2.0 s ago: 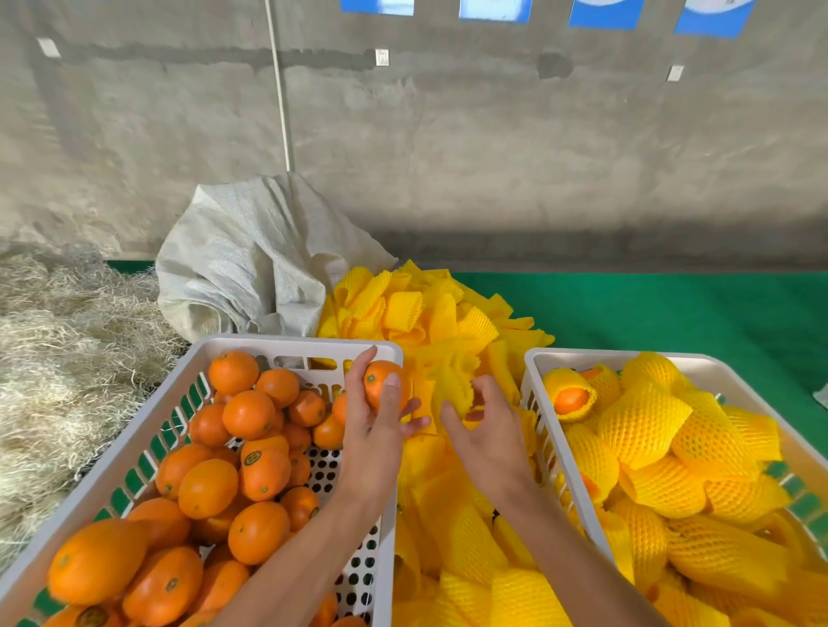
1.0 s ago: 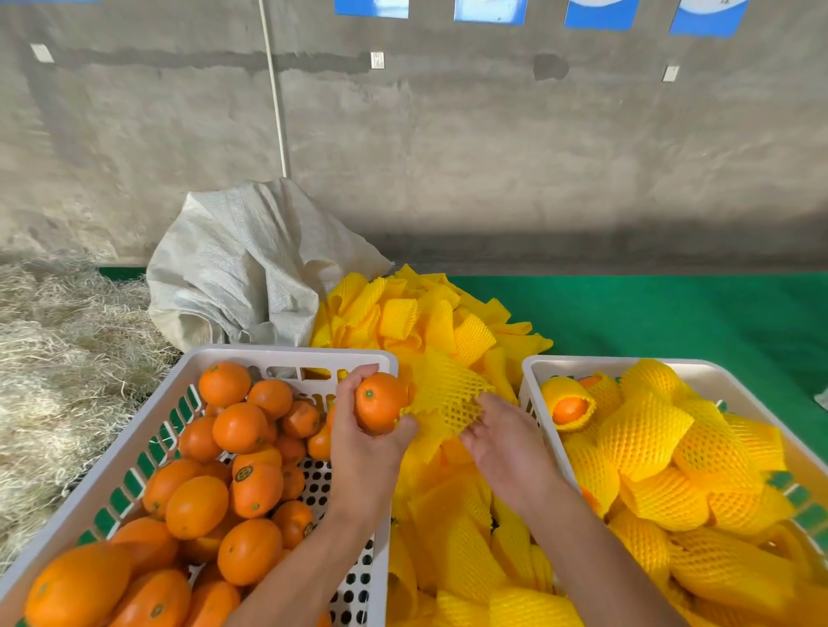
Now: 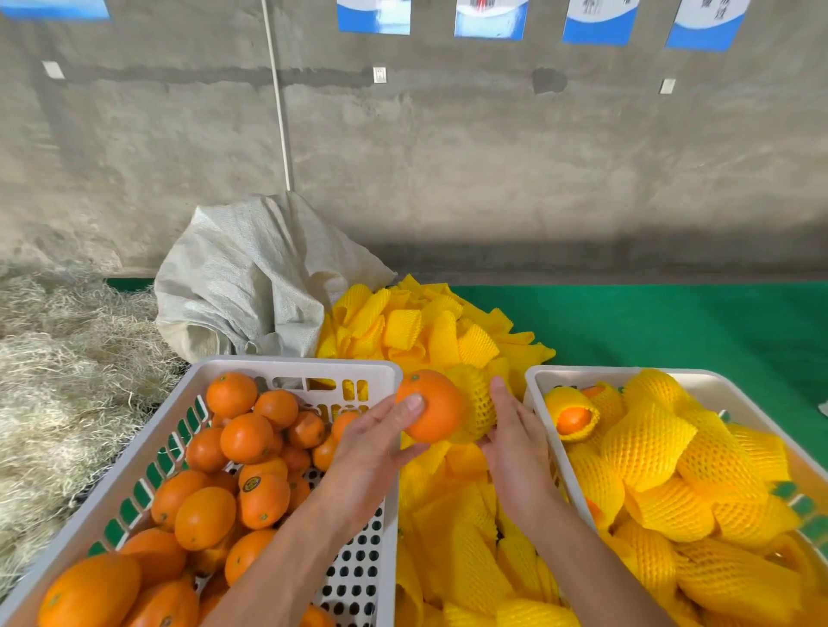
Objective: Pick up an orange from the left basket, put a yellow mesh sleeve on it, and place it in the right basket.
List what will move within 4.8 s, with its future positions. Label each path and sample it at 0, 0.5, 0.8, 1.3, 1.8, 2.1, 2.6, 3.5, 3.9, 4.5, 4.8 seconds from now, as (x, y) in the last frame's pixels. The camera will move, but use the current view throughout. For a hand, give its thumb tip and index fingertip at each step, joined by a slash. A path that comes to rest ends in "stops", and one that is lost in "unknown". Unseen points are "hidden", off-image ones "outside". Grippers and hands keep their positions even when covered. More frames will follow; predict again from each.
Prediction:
orange: (430, 405) (428, 422) (413, 428) (430, 414) (641, 406) hidden hidden hidden hidden hidden hidden
yellow mesh sleeve: (471, 402) (464, 417) (420, 401) (430, 412) (640, 398) (738, 448) hidden hidden hidden hidden hidden
orange: hidden hidden hidden hidden hidden hidden hidden (353, 428) (433, 433) (391, 417) (376, 431)
yellow mesh sleeve: hidden hidden hidden hidden hidden hidden hidden (447, 430) (444, 400) (445, 399) (435, 429)
left hand: (425, 399)/(434, 393) (441, 413)/(432, 408) (430, 406)/(405, 414) (427, 446)/(434, 424) (449, 457)/(442, 415) (415, 443)/(411, 418) (362, 513)/(367, 466) (380, 433)/(343, 408) (436, 410)/(442, 398) (427, 424)/(406, 393) (389, 405)/(387, 406)
right hand: (494, 380)/(469, 379) (487, 381)/(475, 385) (437, 411)/(439, 390) (430, 407)/(417, 392) (646, 390)/(578, 378) (514, 393)/(507, 395) (456, 582)/(447, 533) (477, 400)/(480, 399) (471, 393)/(471, 386) (466, 418)/(453, 387) (448, 409)/(432, 402)

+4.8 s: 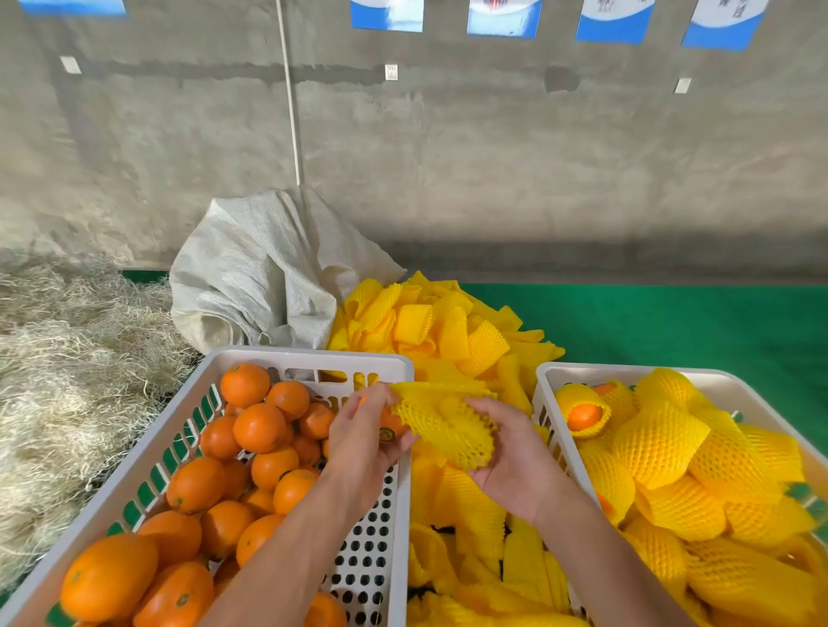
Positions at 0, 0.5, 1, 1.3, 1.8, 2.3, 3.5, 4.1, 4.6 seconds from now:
orange: (389, 421) (425, 437) (435, 427) (429, 408) (420, 407) (424, 403) (420, 412) (415, 415) (409, 411)
yellow mesh sleeve: (448, 421) (469, 432) (455, 425) (445, 417) (429, 411) (430, 401) (434, 391) (420, 394) (435, 395)
left hand: (402, 396)/(400, 397) (441, 381)/(468, 381) (428, 385)/(452, 386) (402, 373)/(442, 376) (387, 388)/(430, 388) (387, 378)/(409, 378) (444, 413)/(398, 393) (446, 403)/(416, 380) (430, 401)/(409, 386)
right hand: (461, 401)/(445, 395) (471, 379)/(439, 379) (474, 382)/(450, 382) (470, 403)/(458, 393) (453, 419)/(443, 408) (480, 392)/(471, 384) (472, 395)/(466, 403) (454, 403)/(452, 409) (482, 389)/(480, 399)

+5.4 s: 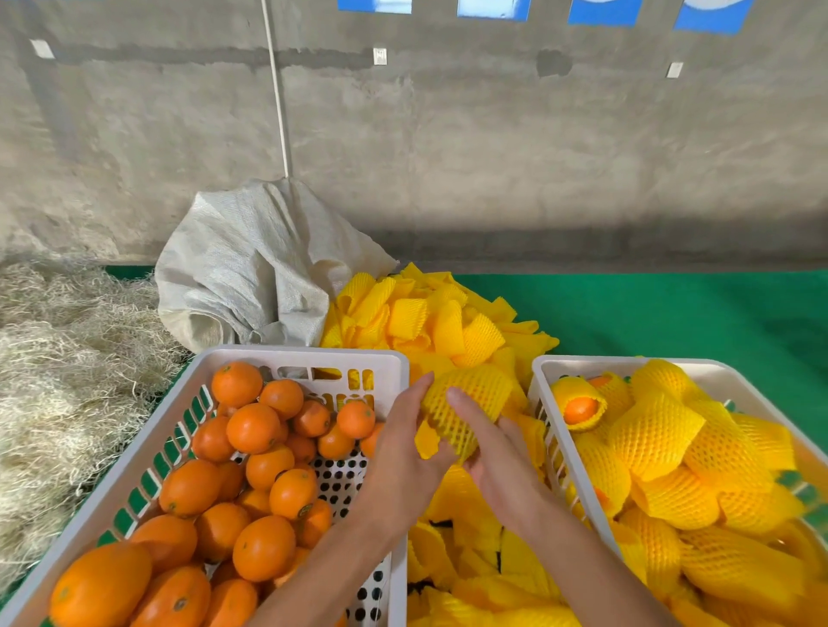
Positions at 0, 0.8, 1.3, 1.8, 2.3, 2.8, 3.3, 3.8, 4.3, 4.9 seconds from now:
orange: hidden hidden hidden (376, 382) (407, 408) (401, 404) (404, 425) (407, 426) (454, 418) (451, 411)
yellow mesh sleeve: hidden hidden hidden (450, 408) (441, 392) (450, 390) (450, 411) (453, 413) stops
left hand: (451, 438)/(432, 370) (363, 485)/(353, 444) (323, 489)/(322, 477) (352, 360)/(352, 352) (436, 393)/(411, 376) (428, 402)/(400, 364) (409, 386)/(434, 386) (413, 388)/(435, 384) (442, 400)/(447, 382) (418, 389)/(451, 386)
right hand: (451, 393)/(447, 379) (469, 426)/(483, 411) (451, 482)/(449, 456) (467, 386)/(477, 395) (443, 400)/(443, 401) (477, 393)/(462, 386) (480, 377)/(454, 378) (480, 362)/(441, 372) (474, 385)/(440, 382) (486, 376)/(460, 370)

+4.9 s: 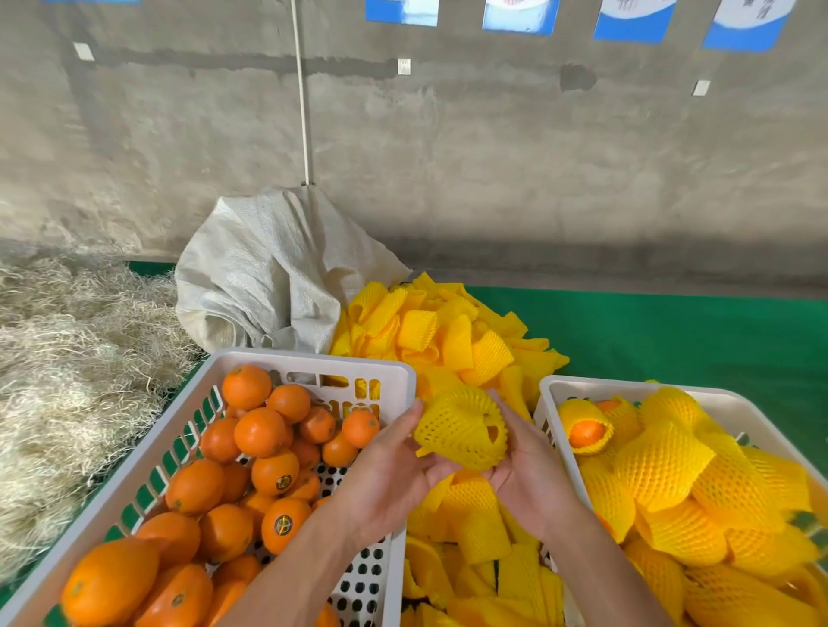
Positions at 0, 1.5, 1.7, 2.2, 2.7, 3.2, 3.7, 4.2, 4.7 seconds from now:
orange: (455, 429) (479, 449) (447, 414) (438, 418) (481, 424) (455, 434) (462, 434) (445, 425) (453, 435)
yellow mesh sleeve: (462, 427) (490, 449) (450, 412) (442, 416) (477, 426) (455, 449) (460, 437) (446, 425) (453, 435)
left hand: (424, 405)/(457, 404) (447, 409)/(478, 415) (416, 394)/(434, 387) (406, 402)/(431, 402) (430, 417)/(426, 395) (437, 438)/(438, 402) (410, 414)/(431, 416) (407, 415)/(421, 414) (432, 464)/(441, 402)
right hand: (492, 397)/(467, 388) (499, 438)/(483, 420) (513, 391)/(485, 383) (463, 412)/(464, 397) (496, 392)/(467, 389) (465, 407)/(459, 397) (453, 423)/(482, 384) (467, 410)/(471, 398) (489, 409)/(487, 421)

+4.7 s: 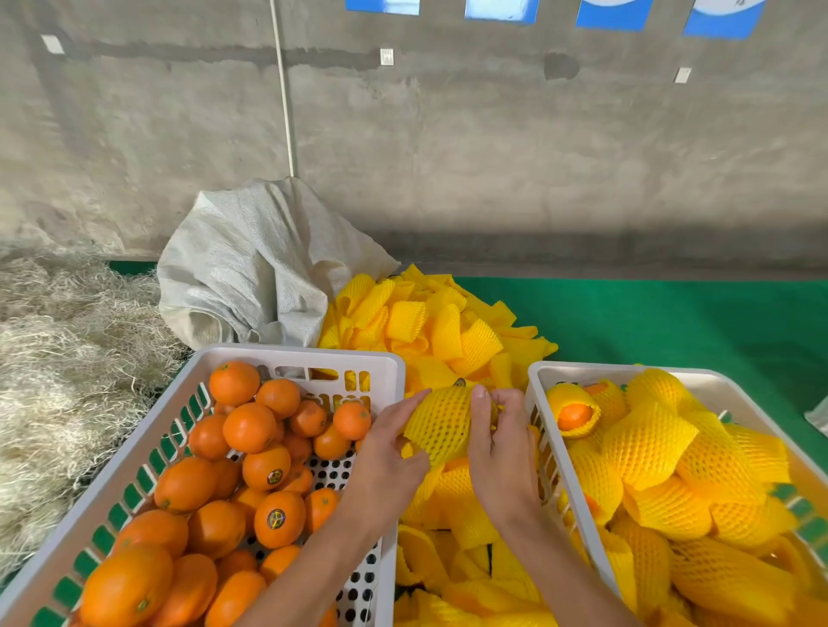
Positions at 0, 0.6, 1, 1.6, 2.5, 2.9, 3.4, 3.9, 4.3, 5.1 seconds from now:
orange: (442, 421) (399, 412) (385, 413) (430, 383) (417, 430) (425, 433) (414, 429) (410, 425) (402, 433) (437, 456)
yellow mesh sleeve: (442, 421) (446, 430) (447, 406) (550, 309) hidden hidden hidden hidden hidden hidden
yellow mesh sleeve: hidden hidden hidden hidden (462, 416) (474, 414) (450, 412) (444, 405) (463, 435) (478, 433)
left hand: (423, 451)/(430, 390) (392, 384)/(415, 390) (412, 398)/(395, 390) (464, 376)/(430, 366) (447, 430)/(418, 396) (459, 438)/(439, 400) (452, 422)/(425, 403) (461, 427)/(426, 401) (430, 421)/(429, 402) (442, 430)/(463, 419)
right hand: (478, 394)/(476, 407) (486, 389)/(473, 405) (470, 401)/(473, 389) (578, 325)/(584, 325) (466, 425)/(473, 379) (481, 412)/(486, 403) (462, 425)/(454, 421) (464, 435)/(450, 419) (480, 418)/(458, 412) (488, 396)/(449, 392)

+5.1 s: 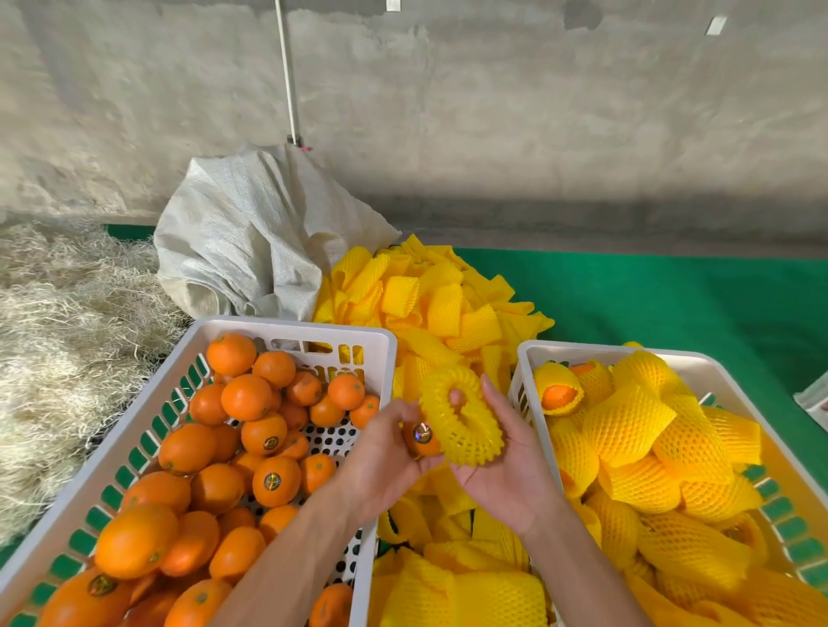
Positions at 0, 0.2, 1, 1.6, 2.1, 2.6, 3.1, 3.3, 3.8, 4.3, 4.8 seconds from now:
orange: (422, 433) (431, 431) (446, 431) (452, 430) (450, 431) (445, 406) (434, 419) (432, 416) (444, 415) (536, 426) hidden
yellow mesh sleeve: (461, 414) (449, 413) (456, 423) (452, 425) (452, 426) (450, 402) (437, 416) (436, 414) (446, 414) (536, 423) hidden
left hand: (427, 410)/(449, 398) (413, 378)/(448, 381) (425, 391)/(458, 391) (430, 394)/(449, 387) (420, 398)/(450, 397) (434, 385)/(432, 359) (396, 387)/(416, 372) (387, 384)/(405, 377) (413, 392)/(408, 372) (504, 409)/(496, 427) (387, 431)/(399, 420)
right hand: (469, 382)/(434, 374) (463, 381)/(432, 377) (485, 386)/(469, 401) (476, 388)/(465, 399) (484, 391)/(477, 394) (515, 377)/(487, 373) (475, 400)/(464, 399) (484, 389)/(470, 381) (432, 426)/(462, 374) (523, 432)/(550, 393) (544, 511)/(572, 471)

